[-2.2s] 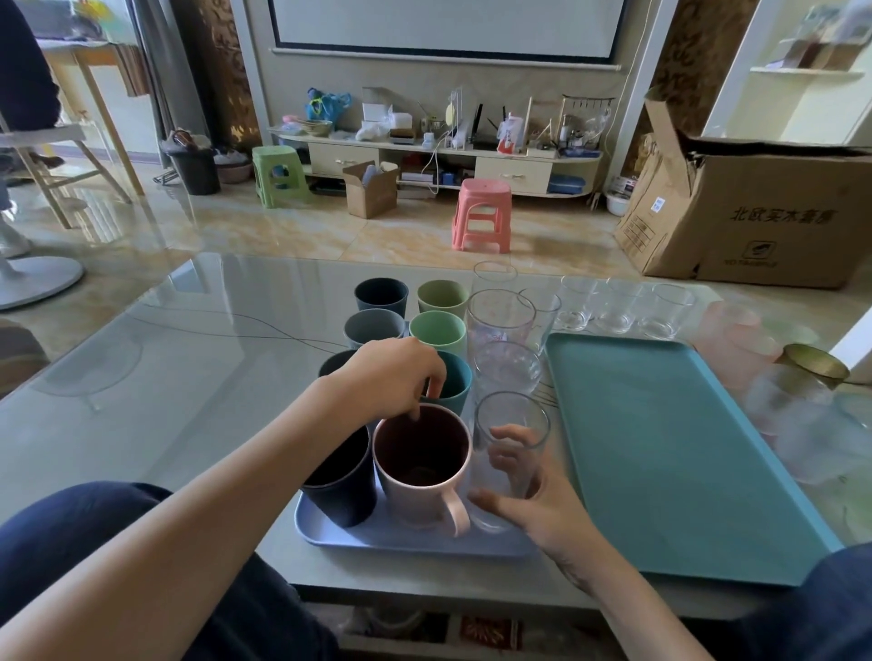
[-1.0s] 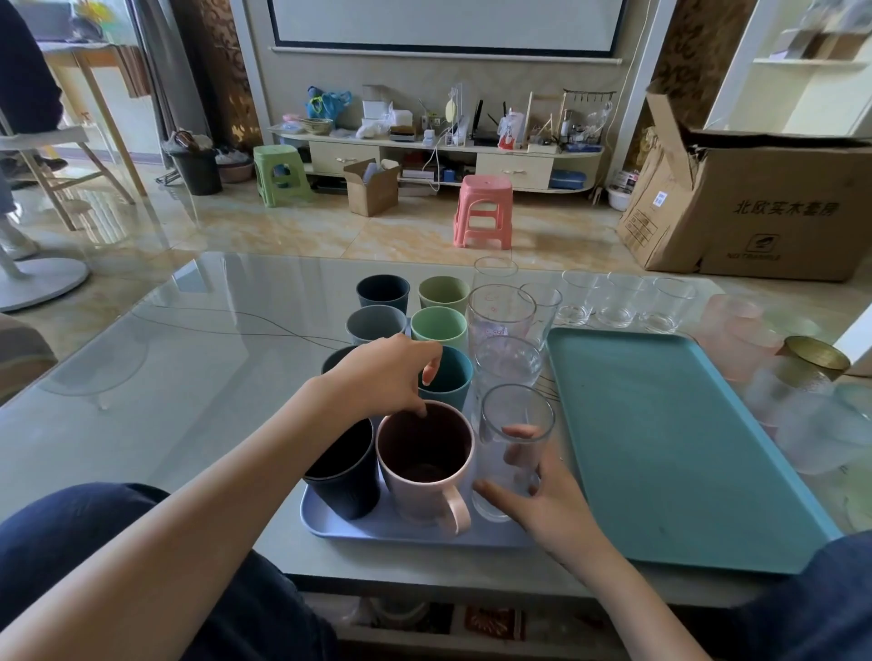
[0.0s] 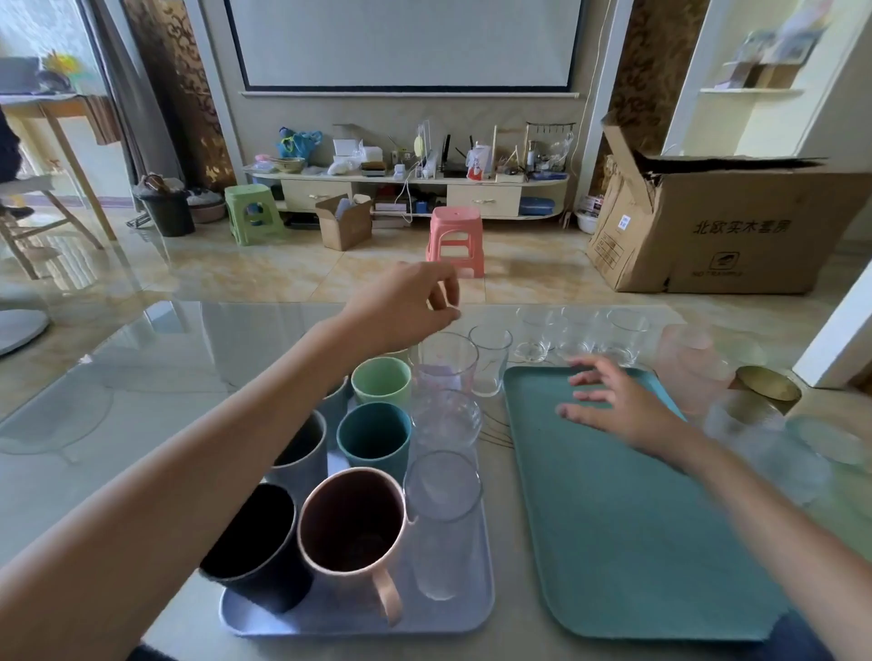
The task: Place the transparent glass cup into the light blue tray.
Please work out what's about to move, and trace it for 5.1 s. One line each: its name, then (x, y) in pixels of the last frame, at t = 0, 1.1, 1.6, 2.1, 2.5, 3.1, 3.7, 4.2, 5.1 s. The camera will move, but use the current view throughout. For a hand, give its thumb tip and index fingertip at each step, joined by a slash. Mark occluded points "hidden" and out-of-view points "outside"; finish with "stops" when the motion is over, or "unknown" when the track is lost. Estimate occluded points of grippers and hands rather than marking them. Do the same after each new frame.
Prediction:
small clear glass: (488, 360) (593, 382) (551, 369) (549, 357) stops
small clear glass: (533, 334) (533, 334) (533, 334) (533, 334) (536, 331) (552, 274) (553, 409) (545, 419) (547, 407)
small clear glass: (575, 334) (575, 334) (575, 334) (575, 334) (574, 333) (604, 311) (612, 419) (605, 430) (573, 453)
left hand: (459, 312)/(458, 302) (582, 391)/(595, 351) (545, 382)/(555, 341) (553, 320)/(548, 287) (544, 340)/(547, 300) (572, 289)/(554, 243) (570, 425)/(573, 367) (554, 434)/(562, 380) (537, 411)/(554, 372)
right hand: (551, 414)/(562, 368) (577, 394)/(596, 343) (554, 386)/(552, 362) (596, 329)/(601, 297) (559, 336)/(577, 302) (584, 323)/(603, 274) (594, 433)/(607, 365) (589, 440)/(599, 373) (561, 468)/(573, 390)

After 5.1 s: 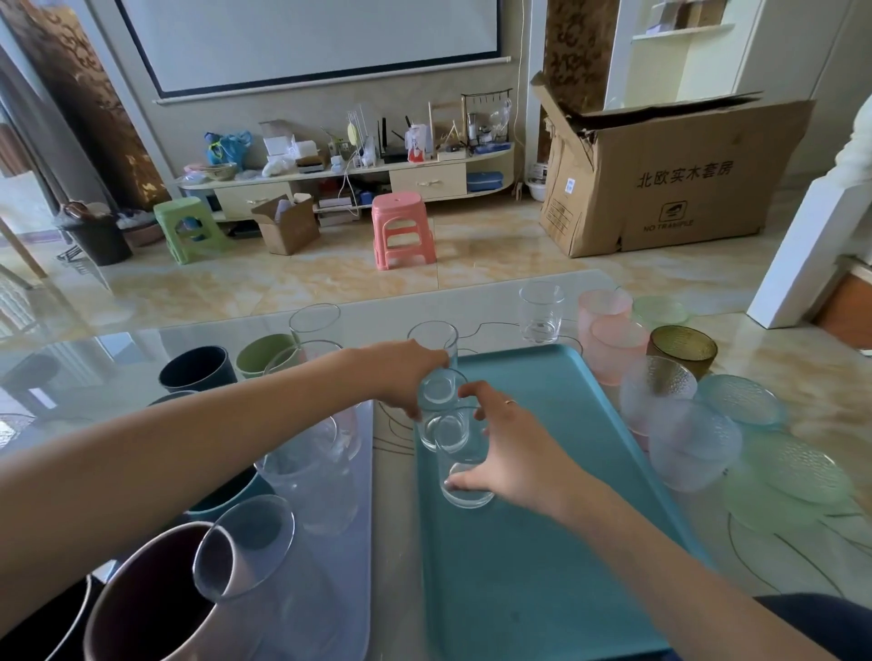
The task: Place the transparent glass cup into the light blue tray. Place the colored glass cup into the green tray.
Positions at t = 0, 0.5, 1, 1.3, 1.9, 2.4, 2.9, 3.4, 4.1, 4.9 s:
small clear glass: (463, 461) (453, 467) (441, 450) stops
small clear glass: (541, 312) (541, 312) (541, 312) (538, 317) (543, 313) (503, 535) (471, 556) (471, 556) (443, 523) (439, 518)
green tray: (545, 511) (545, 511) (545, 511) (545, 511) (545, 511) (545, 511) (545, 511) (541, 474) (533, 462) (533, 479)
frosted white cup: (692, 444) (692, 444) (692, 444) (692, 444) (692, 444) (692, 444) (692, 444) (692, 444) (692, 444) (622, 400)
left hand: (424, 417)/(446, 367) (427, 415)/(441, 366) (422, 344)/(428, 329) (452, 342)/(451, 311) (450, 319)/(445, 298) (437, 462)/(475, 417) (417, 602)/(417, 531) (426, 579)/(426, 513) (479, 556)/(430, 498) (465, 561)/(389, 499)
right hand: (440, 483)/(454, 389) (431, 497)/(445, 397) (498, 331)/(521, 313) (500, 319)/(522, 273) (506, 322)/(524, 260) (471, 570)/(482, 456) (540, 529)/(544, 449) (696, 542)/(706, 518) (677, 537)/(670, 515) (632, 426)/(634, 424)

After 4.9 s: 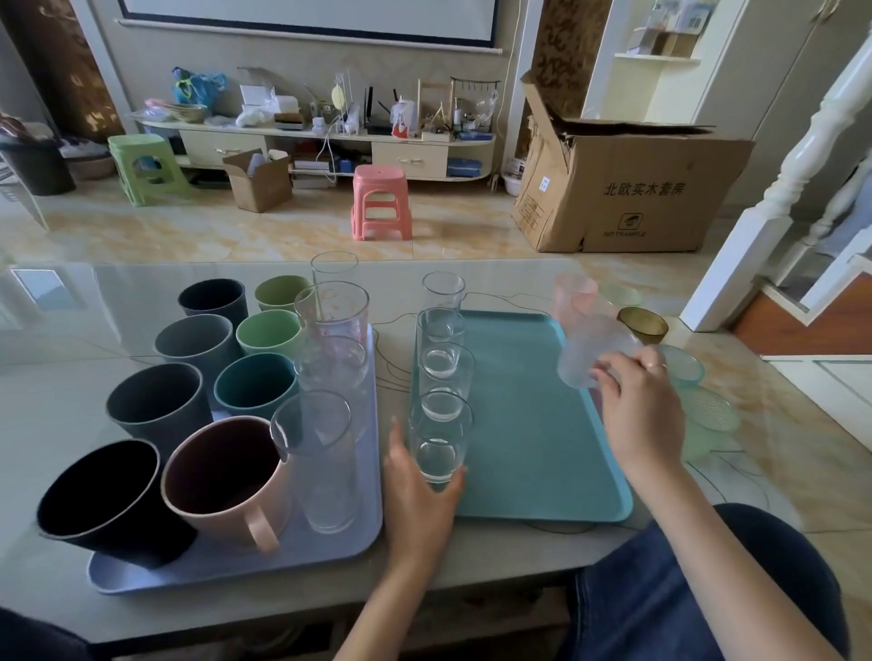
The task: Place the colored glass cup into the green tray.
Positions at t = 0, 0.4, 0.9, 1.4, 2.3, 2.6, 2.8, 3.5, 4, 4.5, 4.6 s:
frosted white cup: (594, 352) (531, 338) (531, 323) (506, 304) (500, 295) stops
frosted white cup: (617, 356) (617, 356) (617, 356) (603, 351) (522, 335) (511, 334) (509, 333) (505, 328) stops
translucent blue cup: (679, 368) (679, 368) (679, 368) (679, 368) (679, 368) (668, 380) (664, 374) (587, 345) (539, 359) (517, 378) (519, 378)
left hand: (461, 468)/(399, 420) (496, 428)/(500, 348) (523, 321)/(533, 320) (491, 302)/(501, 312) (506, 342)/(515, 347) (496, 344)/(500, 348) (498, 345)/(496, 347) (554, 361)/(568, 309) (534, 369)/(525, 357) (508, 394)/(500, 376) (510, 395)/(507, 377)
right hand: (603, 368)/(603, 368) (545, 348)/(539, 348) (542, 342)/(527, 329) (598, 361)/(601, 348) (615, 327)/(620, 314) (640, 364)/(656, 357) (639, 382)/(661, 374) (598, 352)/(595, 350) (585, 329)/(582, 294) (586, 331)/(580, 298) (568, 342)/(570, 336)

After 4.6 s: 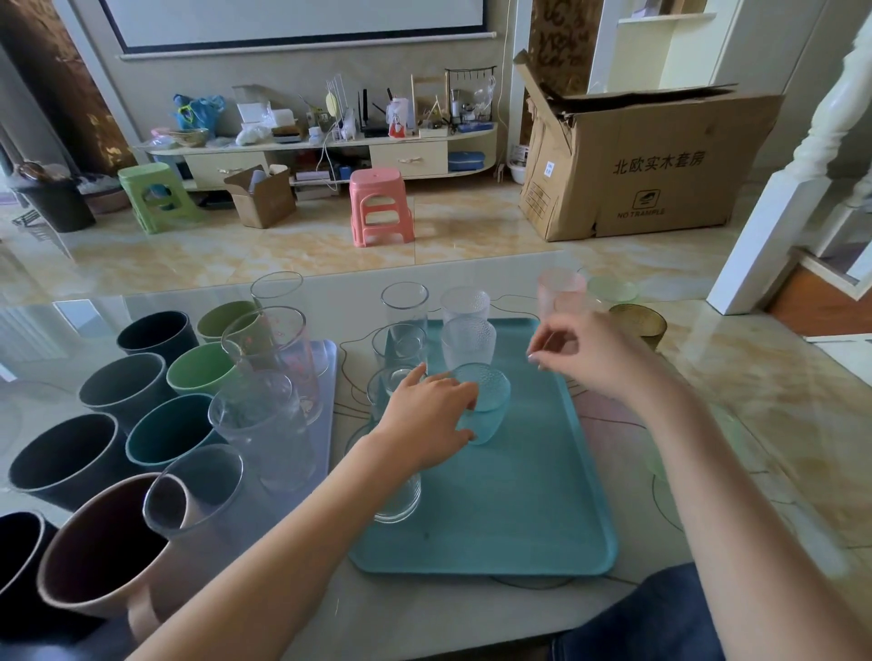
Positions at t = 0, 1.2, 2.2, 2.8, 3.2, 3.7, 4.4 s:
translucent green cup: (662, 452) (688, 445) (492, 468) (478, 474) stops
amber cup: (638, 326) (638, 326) (628, 347) (581, 331) (554, 315) (525, 313) (519, 310)
translucent pink cup: (574, 307) (574, 307) (574, 307) (574, 307) (574, 307) (574, 307) (587, 320)
left hand: (471, 421)/(469, 401) (667, 468)/(693, 410) (491, 493)/(486, 476) (534, 377)/(539, 342) (554, 324)/(546, 316) (524, 327)/(513, 318) (562, 304)/(574, 311)
right hand: (530, 358)/(530, 351) (618, 354)/(623, 361) (626, 350)/(619, 337) (592, 327)/(582, 322) (580, 316)/(592, 287) (632, 303)/(635, 269) (623, 330)/(613, 315)

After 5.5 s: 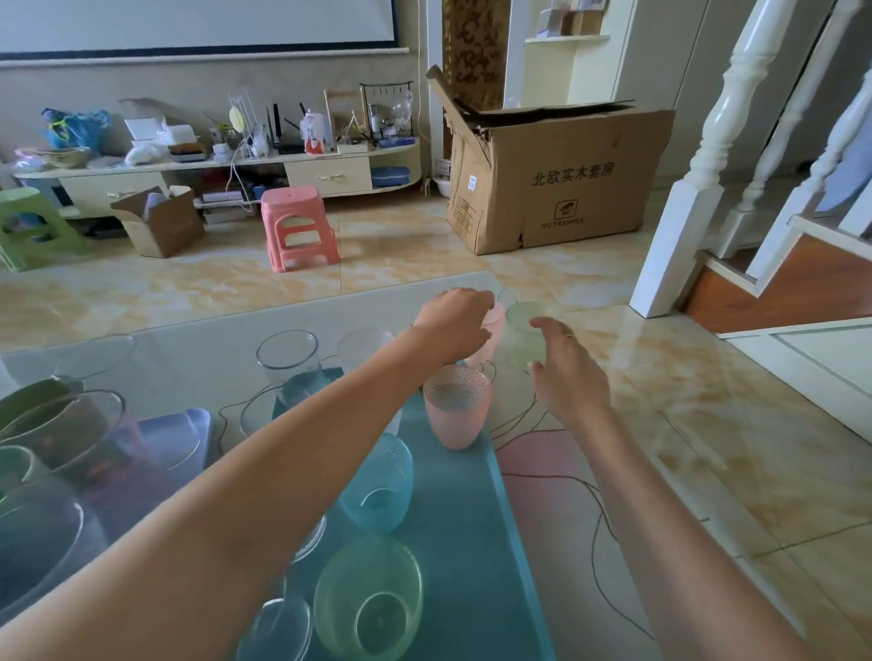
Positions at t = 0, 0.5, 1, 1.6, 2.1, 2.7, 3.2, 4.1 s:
green tray: (388, 525) (388, 525) (388, 525) (388, 525) (388, 525) (388, 522) (414, 499) (418, 490)
translucent pink cup: (484, 331) (486, 297) (471, 414) (464, 461) (483, 440) stops
translucent green cup: (527, 337) (549, 354) (554, 412) (513, 536) (474, 610) (522, 530) stops
left hand: (482, 325)/(485, 304) (472, 299)/(481, 310) (458, 424)/(461, 438) (434, 488)/(461, 480) (234, 488)/(294, 441) (177, 540)/(240, 530) (206, 513)/(265, 493) (248, 400)/(291, 386)
right hand: (540, 360)/(534, 320) (552, 373)/(558, 380) (571, 432)/(565, 447) (531, 546)/(511, 522) (509, 585)/(496, 556) (531, 575)/(538, 571) (577, 573)/(559, 553) (530, 367)/(518, 362)

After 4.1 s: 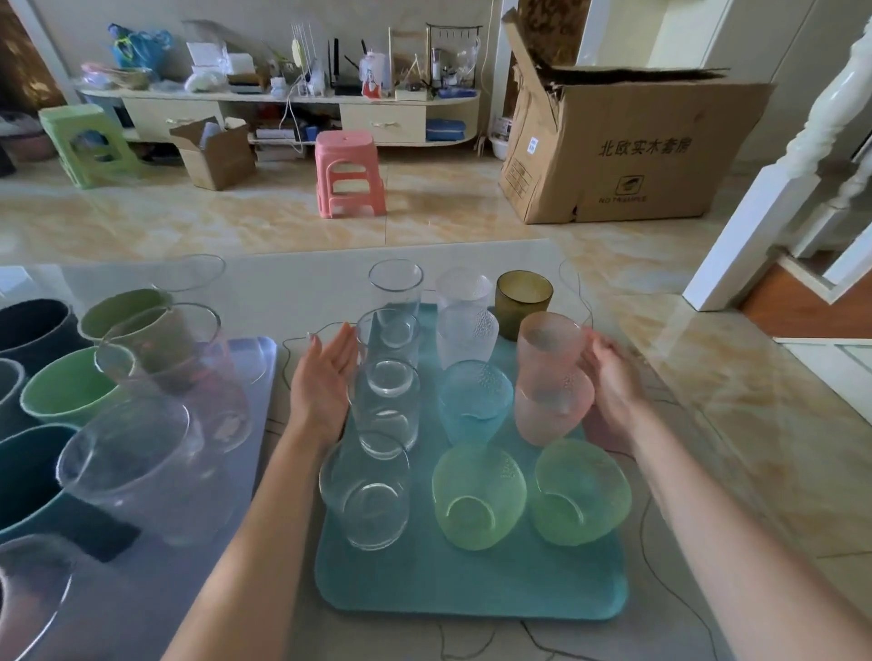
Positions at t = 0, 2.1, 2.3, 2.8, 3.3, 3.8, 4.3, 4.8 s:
left hand: (318, 335)/(355, 328) (356, 298)/(378, 292) (355, 297)/(379, 292) (361, 299)/(378, 293) (374, 296)/(387, 289) (374, 301)/(388, 299) (348, 317)/(369, 312) (344, 323)/(373, 325)
right hand: (594, 341)/(579, 335) (564, 300)/(531, 296) (599, 290)/(558, 280) (578, 281)/(543, 279) (580, 284)/(536, 283) (582, 284)/(542, 285) (600, 305)/(555, 314) (610, 318)/(549, 315)

